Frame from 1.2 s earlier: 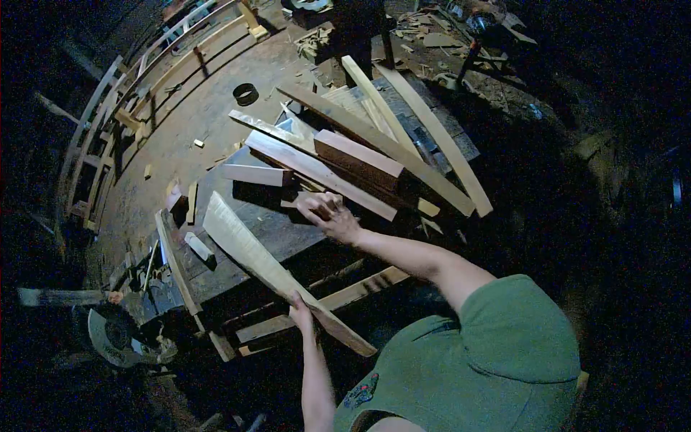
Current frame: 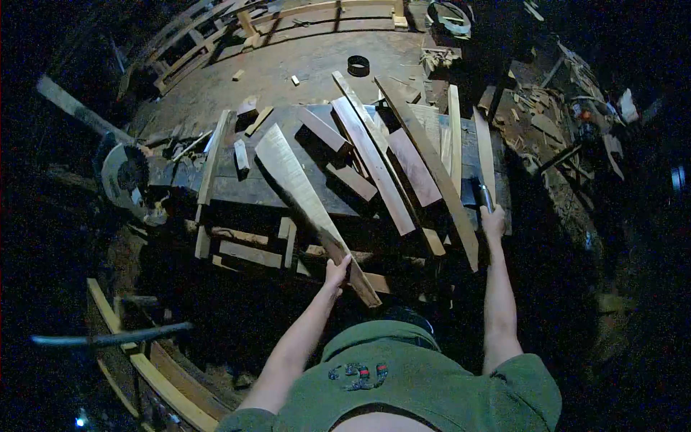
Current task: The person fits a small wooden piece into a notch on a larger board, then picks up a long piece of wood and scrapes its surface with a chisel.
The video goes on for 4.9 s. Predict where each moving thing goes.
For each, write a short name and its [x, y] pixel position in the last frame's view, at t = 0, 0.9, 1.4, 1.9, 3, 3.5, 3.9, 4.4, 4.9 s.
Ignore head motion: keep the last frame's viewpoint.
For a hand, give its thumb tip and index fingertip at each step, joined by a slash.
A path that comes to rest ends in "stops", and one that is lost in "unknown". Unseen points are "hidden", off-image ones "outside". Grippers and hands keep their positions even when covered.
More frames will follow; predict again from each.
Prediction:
long tapered pale wooden plank: [313, 210] [318, 196] stops
wide-bladed chisel: [485, 197] [326, 217] [293, 179] [324, 214] [286, 160] [311, 199] [276, 162] [325, 219] [264, 157]
left hand: [350, 255]/[338, 257] [337, 230]/[329, 212] [302, 188]/[293, 170] [328, 235]/[322, 206] [289, 172]/[289, 158] [303, 212]/[306, 195] [273, 173]/[275, 161] [319, 232]/[315, 211] [267, 171]/[265, 155]
right hand: [481, 207]/[490, 208] [343, 242]/[341, 218] [308, 203]/[308, 185] [338, 240]/[334, 213] [298, 178]/[295, 158] [329, 222]/[319, 196] [292, 181]/[287, 162] [345, 240]/[334, 215] [281, 174]/[274, 155]

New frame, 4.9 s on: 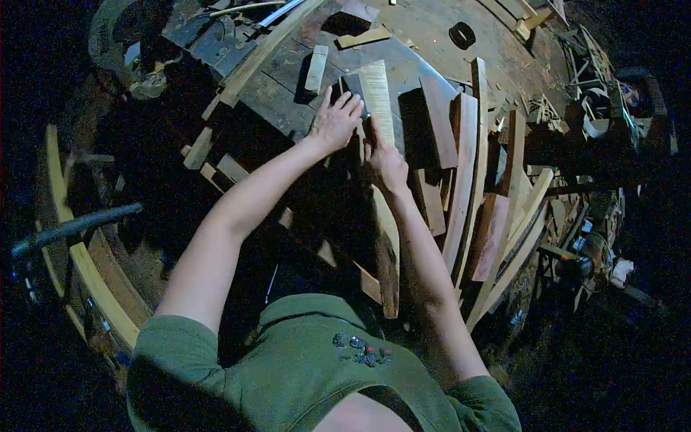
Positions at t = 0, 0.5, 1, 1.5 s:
wide-bladed chisel: [363, 111] [396, 253] [385, 102] [401, 244]
left hand: [351, 128]/[362, 106] [378, 257]/[392, 243] [369, 116]/[384, 97] [381, 244]/[398, 233]
right hand: [371, 150]/[380, 121] [396, 287]/[409, 262] [387, 135]/[400, 111] [403, 276]/[416, 250]

